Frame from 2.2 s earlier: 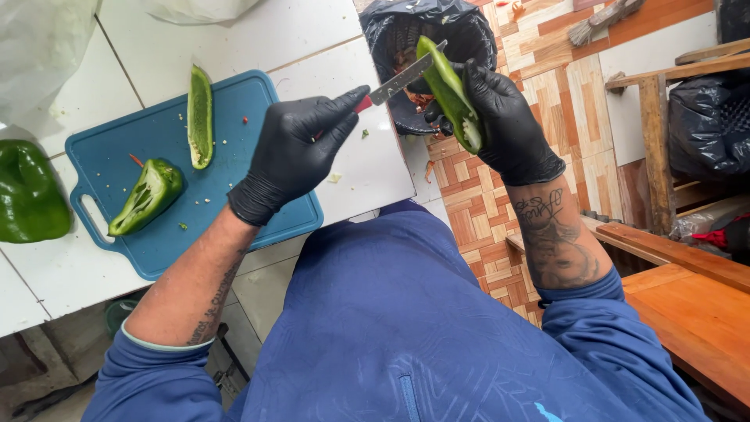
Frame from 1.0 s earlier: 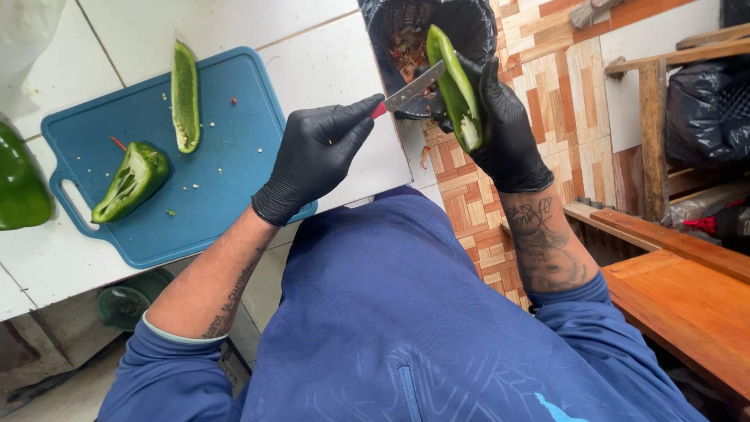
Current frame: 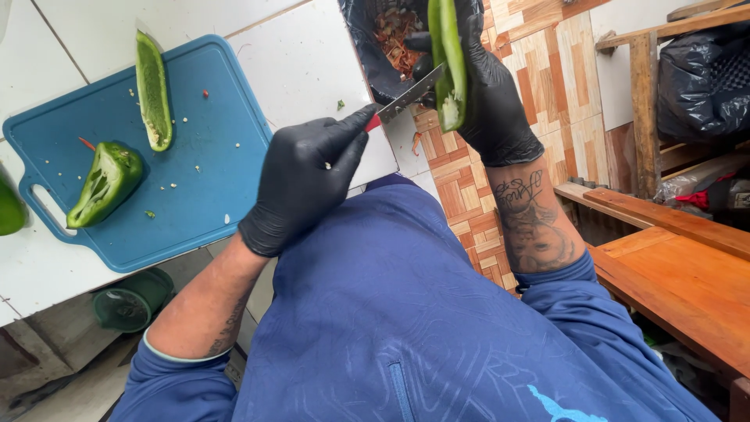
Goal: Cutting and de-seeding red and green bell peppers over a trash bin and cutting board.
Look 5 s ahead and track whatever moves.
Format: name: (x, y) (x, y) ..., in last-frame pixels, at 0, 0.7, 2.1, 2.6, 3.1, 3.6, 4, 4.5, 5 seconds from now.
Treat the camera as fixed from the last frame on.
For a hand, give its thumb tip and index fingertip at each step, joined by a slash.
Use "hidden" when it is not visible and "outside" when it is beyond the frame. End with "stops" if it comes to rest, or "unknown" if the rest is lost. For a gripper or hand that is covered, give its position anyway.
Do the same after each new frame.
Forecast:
red-handled knife: (396, 107) (392, 73) (468, 62) (494, 83) (473, 83) (452, 70) (360, 53) outside (21, 194)
green pepper strip: (448, 61) (438, 69) (492, 57) (520, 44) (516, 40) (527, 22) (413, 48) outside hidden
green pepper strip: (152, 91) (152, 91) (152, 91) (152, 91) (152, 91) (152, 91) (152, 91) (157, 153) (123, 144)
left hand: (363, 134)/(371, 106) (355, 103)/(366, 75) (440, 96)/(447, 73) (456, 116)/(464, 95) (446, 118)/(453, 100) (434, 98)/(439, 75) (362, 98)/(363, 86) outside (69, 231)/(61, 208)
right hand: (476, 33)/(432, 18) (443, 67)/(421, 49) (543, 31)/(502, 8) (563, 9)/(527, 4) (564, 1)/(530, 2) (557, 9)/outside (457, 24)/outside (170, 130)/(153, 93) (136, 124)/(122, 89)

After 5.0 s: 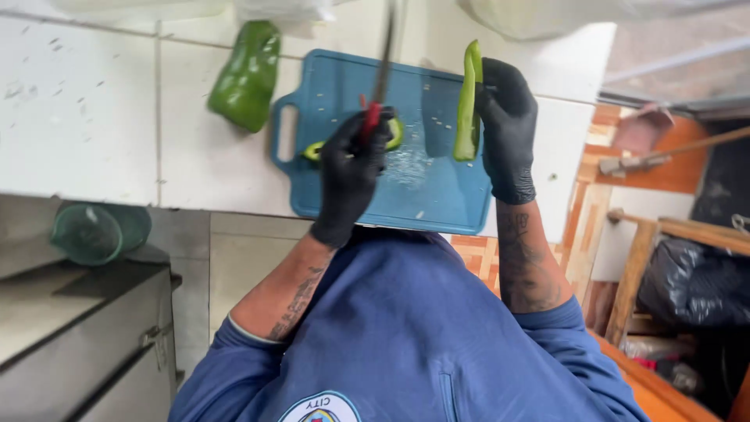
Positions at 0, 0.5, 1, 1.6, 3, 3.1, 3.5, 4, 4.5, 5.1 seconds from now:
red-handled knife: (380, 89) (590, 126) (681, 150) (685, 205) (415, 148) (257, 164) (232, 149) (329, 157) (346, 136) (338, 175)
green pepper strip: (469, 101) (601, 147) (661, 182) (671, 165) (426, 130) (260, 116) hidden hidden hidden hidden
green pepper section with core: (381, 137) (381, 137) (381, 137) (381, 137) (381, 137) (381, 137) (342, 158) (348, 152) (350, 133) (356, 146)
left hand: (386, 134)/(385, 115) (567, 155)/(580, 117) (648, 155)/(668, 137) (671, 207)/(655, 207) (431, 179)/(418, 170) (288, 178)/(273, 166) (224, 181)/(222, 162) (311, 198)/(316, 166) (335, 173)/(334, 142) (332, 221)/(330, 186)
right hand: (475, 93)/(480, 67) (647, 150)/(634, 122) (736, 184)/(697, 168) (745, 167)/(718, 151) (518, 163)/(506, 133) (459, 174)/(454, 142) (375, 166)/(371, 146) (352, 167)/(360, 139) (353, 155)/(363, 135) (365, 146)/(376, 120)

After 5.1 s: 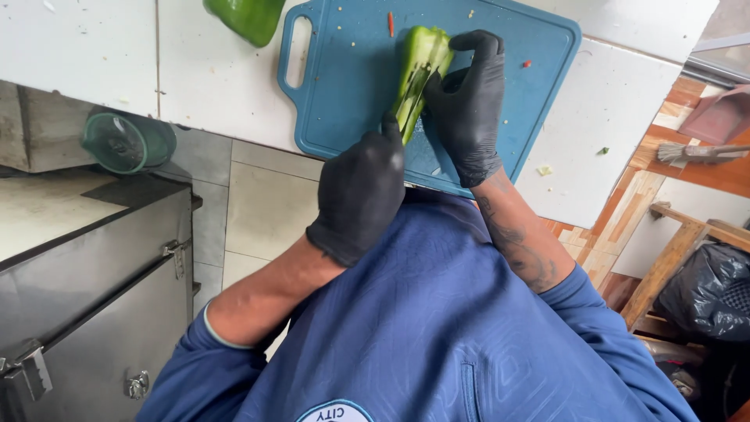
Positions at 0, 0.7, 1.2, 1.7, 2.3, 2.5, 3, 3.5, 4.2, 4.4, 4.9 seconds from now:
red-handled knife: (402, 103) (423, 83) (465, 56) (408, 130) (627, 161) (688, 189) (743, 209) (742, 218) outside outside outside
green pepper section with core: (420, 76) (458, 65) (469, 47) (476, 66) (632, 127) (668, 152) (684, 179) (690, 186) (703, 174) (701, 173) (741, 168)
left hand: (385, 155)/(391, 114) (394, 136)/(403, 96) (448, 96)/(455, 56) (374, 189)/(389, 150) (565, 183)/(606, 154) (627, 204)/(671, 179) (695, 219)/(724, 202) (693, 229)/(737, 210) (725, 208)/(733, 206) (717, 183)/(736, 169) outside
right hand: (432, 76)/(456, 45) (480, 73)/(520, 19) (470, 71)/(511, 27) (500, 63)/(547, 19) (727, 125)/(697, 85) outside outside outside outside outside outside

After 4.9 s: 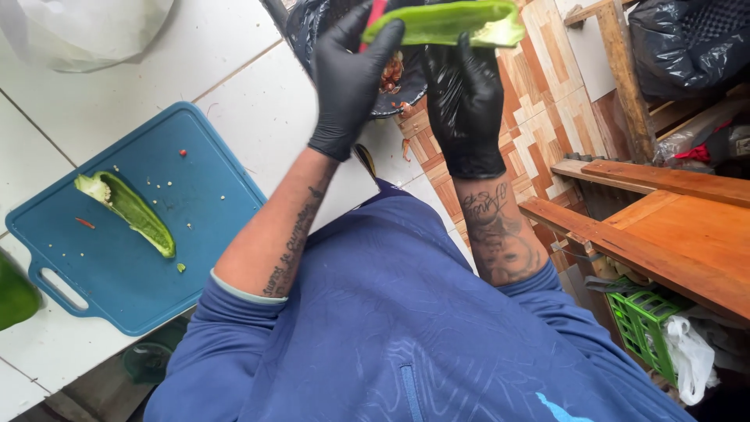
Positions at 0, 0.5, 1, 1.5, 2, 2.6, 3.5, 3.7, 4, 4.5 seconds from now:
red-handled knife: (377, 9) (341, 29) (397, 89) (407, 95) (408, 102) (405, 71) (113, 289) outside (46, 336) (143, 120)
green pepper section with core: (445, 23) (453, 34) (454, 41) (449, 46) (455, 50) (464, 10) (120, 254) outside hidden hidden
green pepper wedge with core: (128, 211) (128, 211) (128, 211) (128, 211) (128, 211) (128, 211) (128, 211) (128, 211) (128, 220) (255, 140)
left hand: (396, 28)/(388, 5) (355, 62)/(346, 34) (373, 113)/(379, 89) (389, 121)/(392, 102) (394, 122)/(395, 107) (391, 93)/(396, 82) (159, 297)/(169, 297) outside (61, 337)/(47, 326) (168, 157)/(166, 135)
right hand: (480, 46)/(470, 15) (467, 30)/(436, 20) (461, 35)/(457, 4) (424, 45)/(439, 8) (467, 16)/(444, 3) outside (162, 221)/(138, 207) (110, 235)/(35, 221) (118, 212)/(79, 194) (270, 141)/(287, 115)

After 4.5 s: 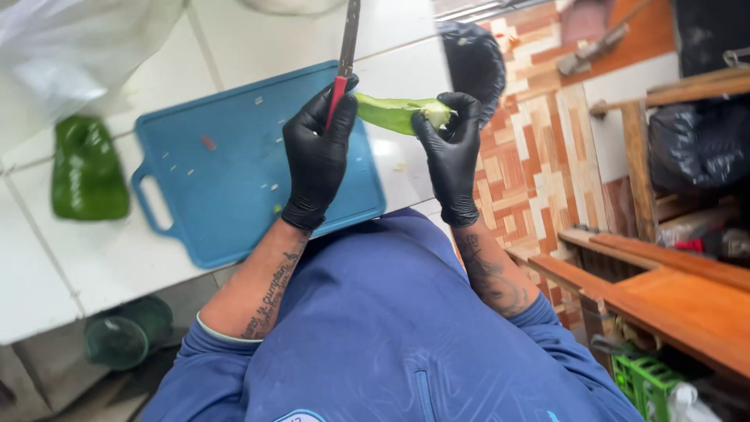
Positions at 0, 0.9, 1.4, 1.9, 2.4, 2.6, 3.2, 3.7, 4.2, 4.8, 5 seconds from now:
red-handled knife: (346, 64) (450, 66) (492, 113) (511, 130) (534, 129) (534, 103) (416, 114) (242, 169) (52, 228) (194, 209) (234, 201)
green pepper wedge with core: (401, 114) (483, 87) (497, 78) (533, 97) (543, 87) (563, 84) (455, 98) hidden hidden hidden hidden
large green bell pepper: (88, 169) (88, 169) (88, 169) (88, 169) (88, 169) (88, 169) (88, 169) (88, 169) (117, 197) (263, 160) (265, 163)
left hand: (352, 100)/(352, 83) (424, 79)/(426, 82) (465, 125)/(468, 133) (494, 141)/(492, 143) (518, 138)/(523, 152) (518, 115)/(516, 116) (426, 150)/(417, 140) outside (78, 248)/(96, 228) (202, 241)/(174, 208) (230, 250)/(205, 221)
right hand: (415, 117)/(438, 99) (543, 97)/(517, 77) (560, 91)/(528, 70) (605, 67)/(542, 54) (595, 84)/(581, 58) (602, 75)/(579, 55) (456, 111)/(430, 87) (172, 234)/(150, 200) (127, 220)/(114, 169) (274, 185)/(271, 161) (279, 184)/(275, 162)

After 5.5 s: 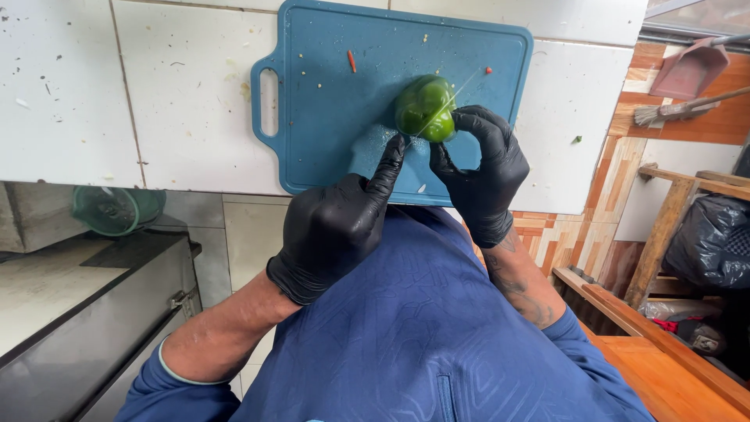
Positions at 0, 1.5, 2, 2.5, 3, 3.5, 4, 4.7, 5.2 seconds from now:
red-handled knife: (428, 123) (417, 141) (421, 130) (411, 113) (389, 123) (407, 134) (440, 142) (423, 123) (577, 133)
large green bell pepper: (427, 109) (439, 115) (444, 102) (323, 87) stops
broad green pepper piece: hidden hidden hidden (473, 98) (455, 114) (447, 122) (442, 123) (501, 78) (652, 103)
left hand: (366, 190)/(398, 141) (385, 180)/(411, 145) (388, 172)/(407, 138) (369, 172)/(392, 133) (354, 174)/(375, 140) (373, 194)/(389, 149) (395, 198)/(421, 154) (384, 171)/(407, 136) (511, 163)/(552, 130)
right hand: (436, 139)/(458, 119) (448, 141)/(473, 126) (451, 137)/(476, 120) (475, 121)/(500, 98) (469, 132)/(498, 86) (449, 135)/(486, 90) (446, 138)/(482, 119) (476, 109)/(515, 76) (653, 107)/(646, 82)

